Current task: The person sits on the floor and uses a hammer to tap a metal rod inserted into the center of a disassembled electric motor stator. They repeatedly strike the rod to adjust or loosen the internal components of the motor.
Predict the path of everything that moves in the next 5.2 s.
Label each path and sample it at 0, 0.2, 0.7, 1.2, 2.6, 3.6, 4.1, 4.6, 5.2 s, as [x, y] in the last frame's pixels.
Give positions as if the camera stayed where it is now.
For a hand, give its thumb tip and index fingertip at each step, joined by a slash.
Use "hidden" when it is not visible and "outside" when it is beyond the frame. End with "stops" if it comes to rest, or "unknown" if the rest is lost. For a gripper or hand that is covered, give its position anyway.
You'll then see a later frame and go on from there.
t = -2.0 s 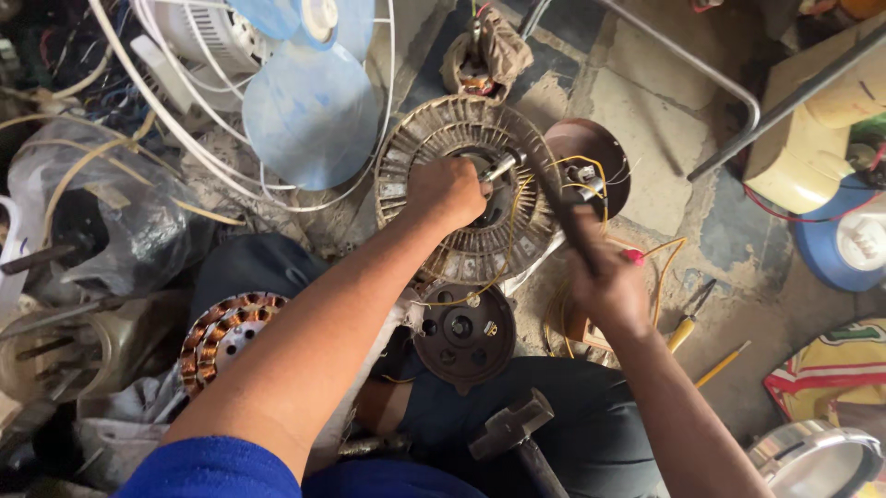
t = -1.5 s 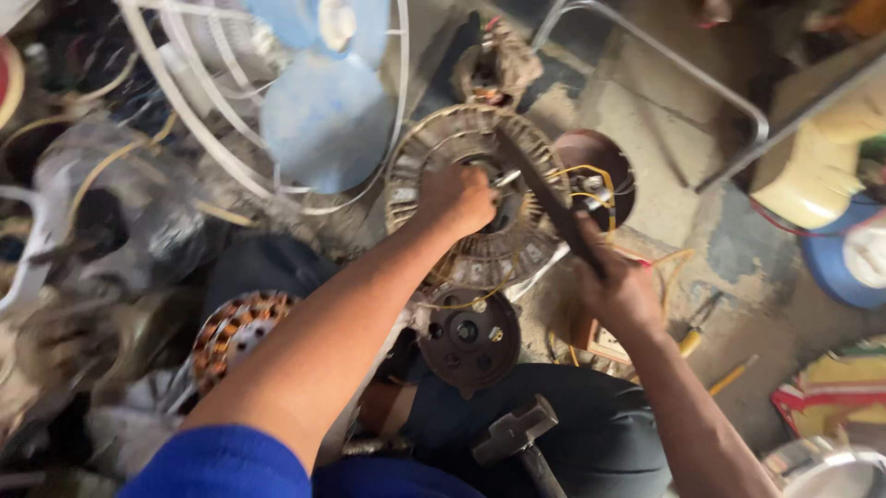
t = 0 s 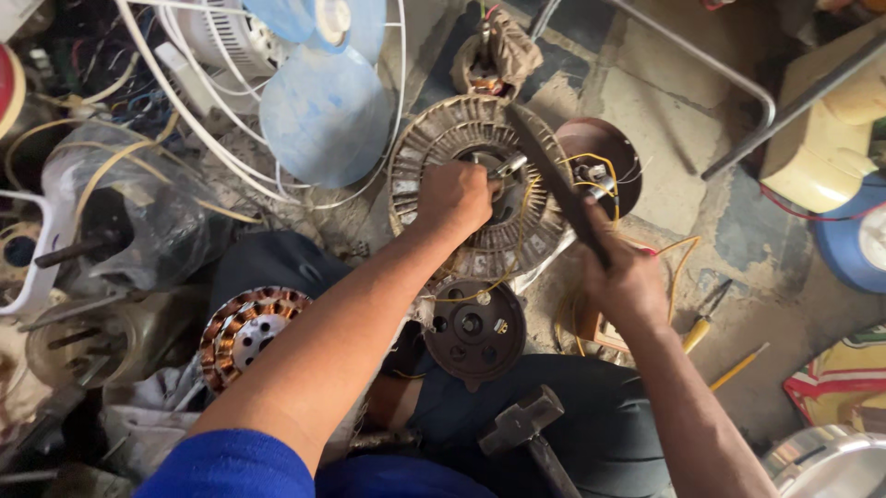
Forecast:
long flat dark metal file: [558, 184] [545, 191] [564, 177] [566, 211] [546, 204] [604, 203] [545, 192] [557, 161] [563, 175]
right hand: [579, 249]/[591, 197] [587, 248]/[594, 198] [585, 246]/[600, 193] [589, 253]/[603, 202] [582, 269]/[587, 214] [611, 269]/[639, 230] [575, 253]/[574, 207] [578, 238]/[585, 190] [582, 241]/[590, 197]

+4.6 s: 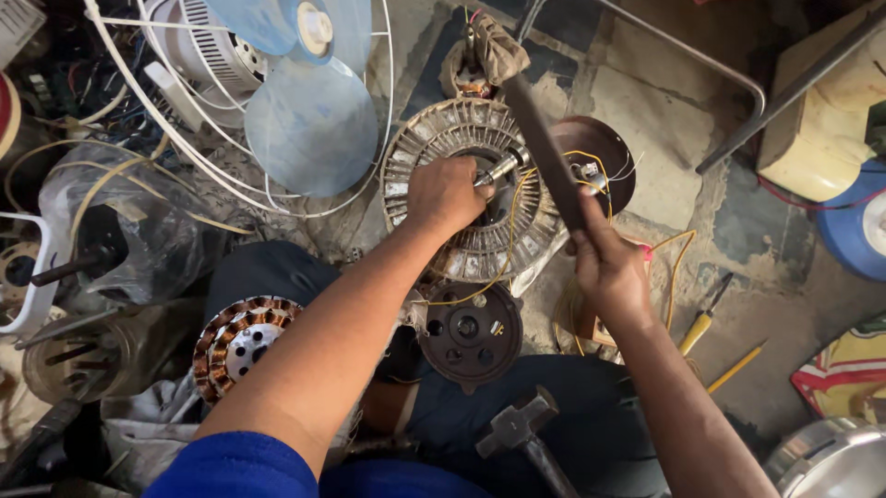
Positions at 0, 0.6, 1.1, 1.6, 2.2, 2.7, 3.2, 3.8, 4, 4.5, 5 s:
long flat dark metal file: [548, 162] [556, 176] [530, 188] [564, 192] [550, 200] [548, 204] [555, 181] [534, 190] [570, 151] [578, 145] [556, 173]
right hand: [572, 236]/[577, 189] [577, 240]/[583, 196] [560, 242]/[558, 198] [584, 256]/[594, 215] [577, 260]/[581, 216] [573, 261]/[579, 220] [577, 253]/[588, 209] [553, 242]/[559, 192] [571, 232]/[594, 184] [582, 224]/[608, 170] [570, 238]/[588, 190]

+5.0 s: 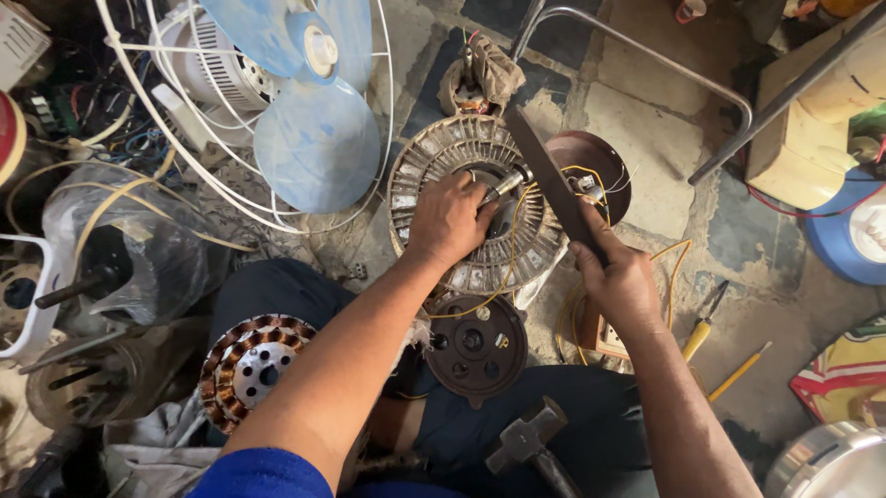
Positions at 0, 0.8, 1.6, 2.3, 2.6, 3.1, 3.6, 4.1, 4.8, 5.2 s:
long flat dark metal file: [555, 185] [542, 189] [554, 165] [549, 172] [538, 191] [545, 200] [582, 207] [558, 212] [564, 209] [563, 203]
right hand: [572, 249]/[587, 201] [564, 249]/[573, 201] [576, 240]/[589, 189] [567, 243]/[577, 195] [563, 248]/[568, 198] [569, 262]/[576, 216] [586, 263]/[610, 232] [572, 266]/[590, 233] [571, 263]/[588, 230] [569, 259]/[589, 226]

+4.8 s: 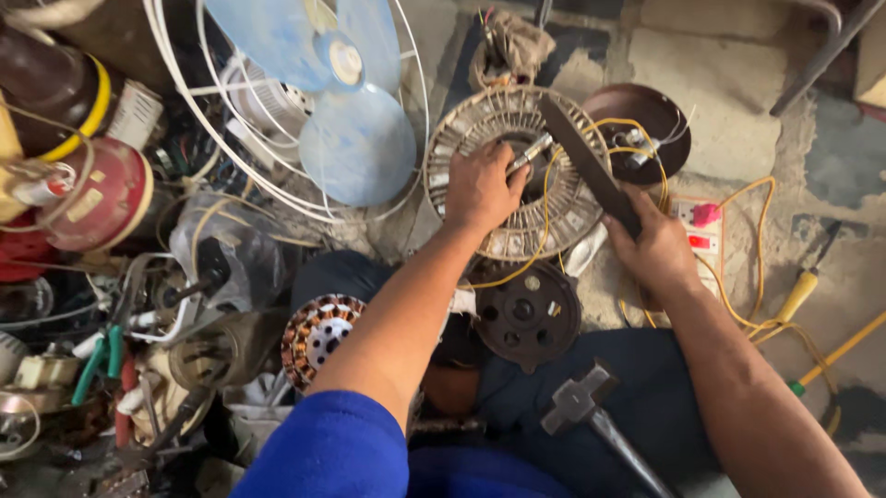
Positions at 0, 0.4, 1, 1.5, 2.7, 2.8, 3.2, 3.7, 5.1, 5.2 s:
long flat dark metal file: [591, 166] [588, 160] [586, 159] [586, 154] [555, 163] [560, 160] [583, 150] [588, 148] [575, 139] [577, 149]
right hand: [606, 221]/[622, 184] [604, 217]/[622, 179] [601, 215]/[620, 177] [605, 214]/[626, 167] [595, 221]/[589, 175] [596, 216]/[594, 168] [608, 210]/[615, 157] [608, 213]/[618, 163] [603, 211]/[613, 162] [602, 215]/[610, 165]

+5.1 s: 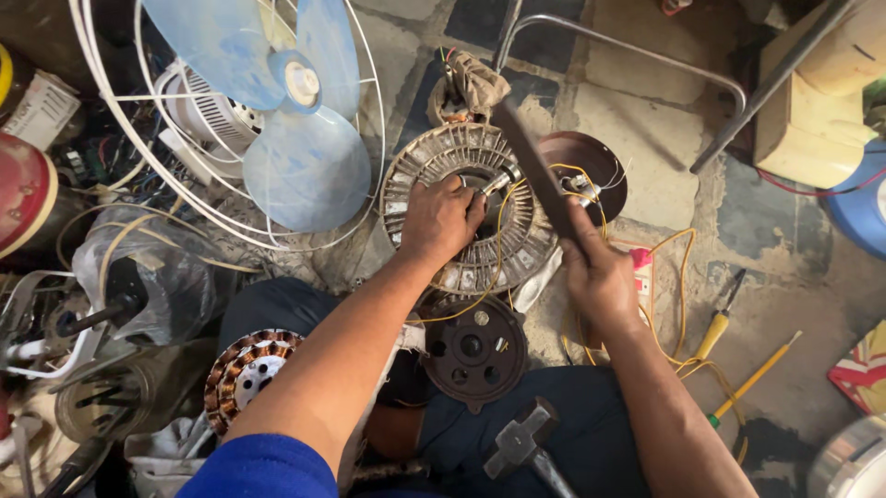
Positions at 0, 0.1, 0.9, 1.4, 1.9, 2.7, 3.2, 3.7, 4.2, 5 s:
long flat dark metal file: [540, 178] [541, 188] [530, 198] [525, 194] [522, 199] [523, 192] [522, 191] [542, 176] [560, 161] [543, 184]
left hand: [483, 200]/[468, 206] [483, 201]/[468, 207] [480, 198]/[468, 204] [479, 197]/[468, 203] [481, 196]/[468, 189] [484, 197]/[469, 186] [485, 196]/[469, 185] [485, 198]/[472, 192] stops
right hand: [563, 248]/[574, 202] [562, 251]/[571, 205] [560, 245]/[567, 201] [556, 247]/[554, 199] [550, 251]/[550, 208] [554, 244]/[551, 203] [554, 244]/[552, 202] [569, 237]/[577, 193] [569, 233]/[580, 188] [571, 241]/[580, 195]

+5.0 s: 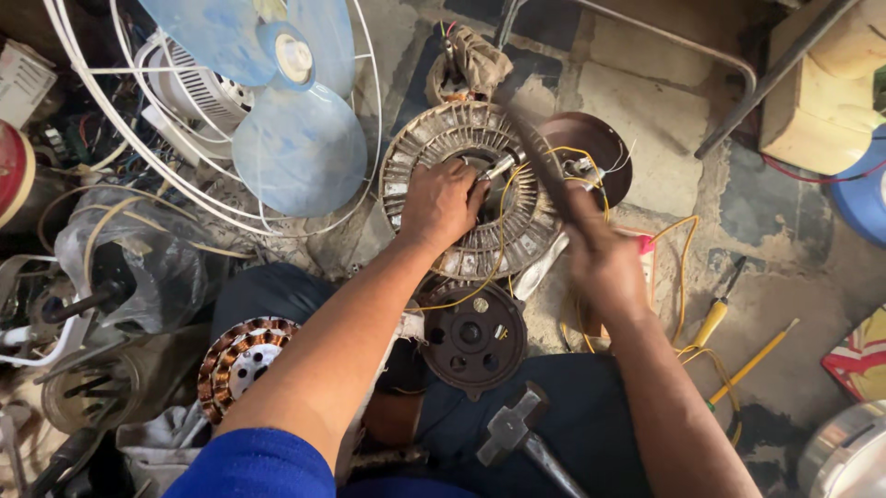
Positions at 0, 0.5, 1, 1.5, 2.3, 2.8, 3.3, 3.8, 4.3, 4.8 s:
long flat dark metal file: [545, 173] [529, 180] [568, 148] [526, 180] [535, 178] [561, 164] [526, 184] [549, 173] [523, 172] [549, 169]
right hand: [572, 233]/[583, 186] [568, 239]/[570, 194] [576, 228]/[591, 182] [564, 234]/[564, 188] [566, 234]/[572, 188] [573, 237]/[589, 193] [562, 232]/[573, 191] [570, 233]/[581, 189] [556, 238]/[557, 193] [566, 232]/[577, 185]

